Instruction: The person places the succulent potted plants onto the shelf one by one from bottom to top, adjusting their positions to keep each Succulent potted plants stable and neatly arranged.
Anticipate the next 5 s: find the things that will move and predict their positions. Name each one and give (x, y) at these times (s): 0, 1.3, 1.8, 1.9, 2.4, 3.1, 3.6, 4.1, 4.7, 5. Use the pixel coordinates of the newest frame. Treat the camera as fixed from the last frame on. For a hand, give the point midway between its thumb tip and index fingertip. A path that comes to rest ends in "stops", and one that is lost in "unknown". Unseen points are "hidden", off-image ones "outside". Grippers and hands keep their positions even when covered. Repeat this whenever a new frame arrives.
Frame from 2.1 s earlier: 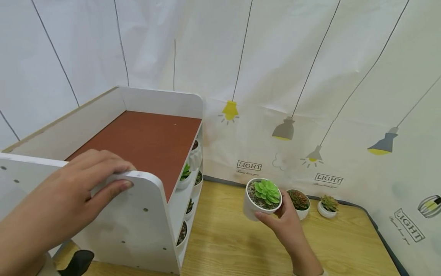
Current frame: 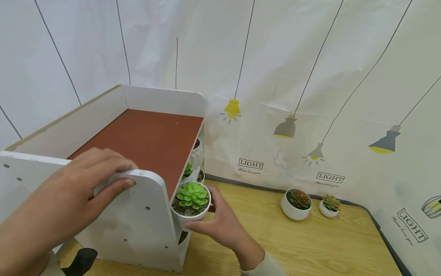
bright green succulent in white pot: (191, 203) (180, 200) stops
right hand: (194, 199) (190, 205) (187, 211) (187, 212) (188, 212) (210, 204) (235, 199) (259, 194) (280, 188) (289, 187)

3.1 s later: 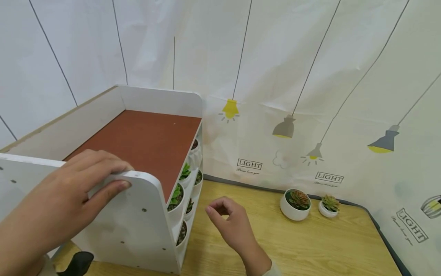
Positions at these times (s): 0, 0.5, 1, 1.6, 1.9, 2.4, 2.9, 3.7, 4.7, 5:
right hand: (208, 205) (233, 200) (258, 194) (279, 189) (287, 187) (297, 187) (303, 188) (301, 194) (296, 198) (295, 199)

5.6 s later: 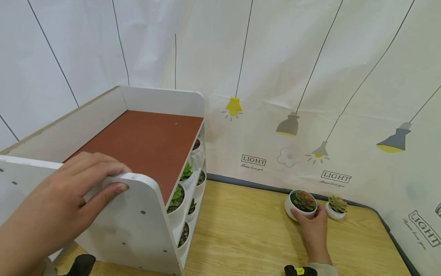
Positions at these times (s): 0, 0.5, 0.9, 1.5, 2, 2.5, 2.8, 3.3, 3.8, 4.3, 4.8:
red-green succulent in round white pot: (301, 205) (302, 205) (302, 205) (303, 204) (300, 206) (294, 207) (290, 207) (285, 207) (275, 205) (257, 198) (243, 195)
right hand: (300, 201) (302, 201) (302, 201) (302, 200) (299, 201) (296, 202) (293, 200) (288, 197) (280, 194) (268, 188) (257, 184)

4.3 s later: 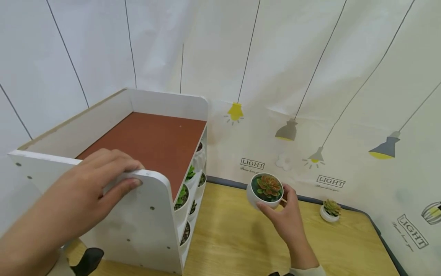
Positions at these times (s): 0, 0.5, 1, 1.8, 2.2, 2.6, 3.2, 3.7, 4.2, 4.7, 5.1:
red-green succulent in round white pot: (265, 192) (255, 188) (249, 179) (236, 168) (225, 163) (206, 157) (185, 156) (174, 160) (170, 158) (166, 157) (166, 157)
right hand: (266, 190) (257, 186) (251, 178) (239, 167) (230, 162) (214, 155) (197, 152) (187, 155) (191, 159) (193, 163) (196, 162)

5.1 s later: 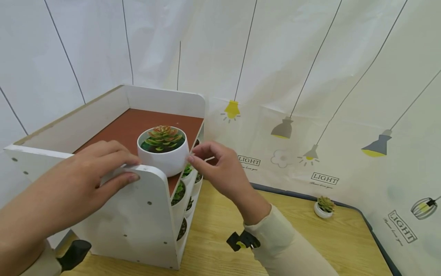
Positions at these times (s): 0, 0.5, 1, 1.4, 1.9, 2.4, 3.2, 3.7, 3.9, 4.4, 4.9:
right hand: (192, 157) (212, 154) (236, 155) (255, 159) (278, 170) (300, 182) (325, 194) (329, 198) (327, 200) (324, 204) (321, 203)

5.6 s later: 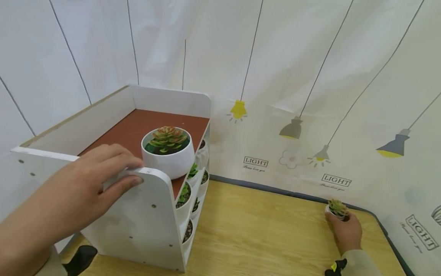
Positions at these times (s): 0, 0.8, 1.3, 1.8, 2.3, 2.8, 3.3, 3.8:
small yellowish succulent in white pot: (336, 210) (339, 213) (340, 213) (340, 213) (337, 209) (329, 200) (321, 193) (313, 185)
right hand: (332, 207) (333, 211) (335, 210) (334, 209) (330, 206) (322, 198) (314, 191) (307, 184)

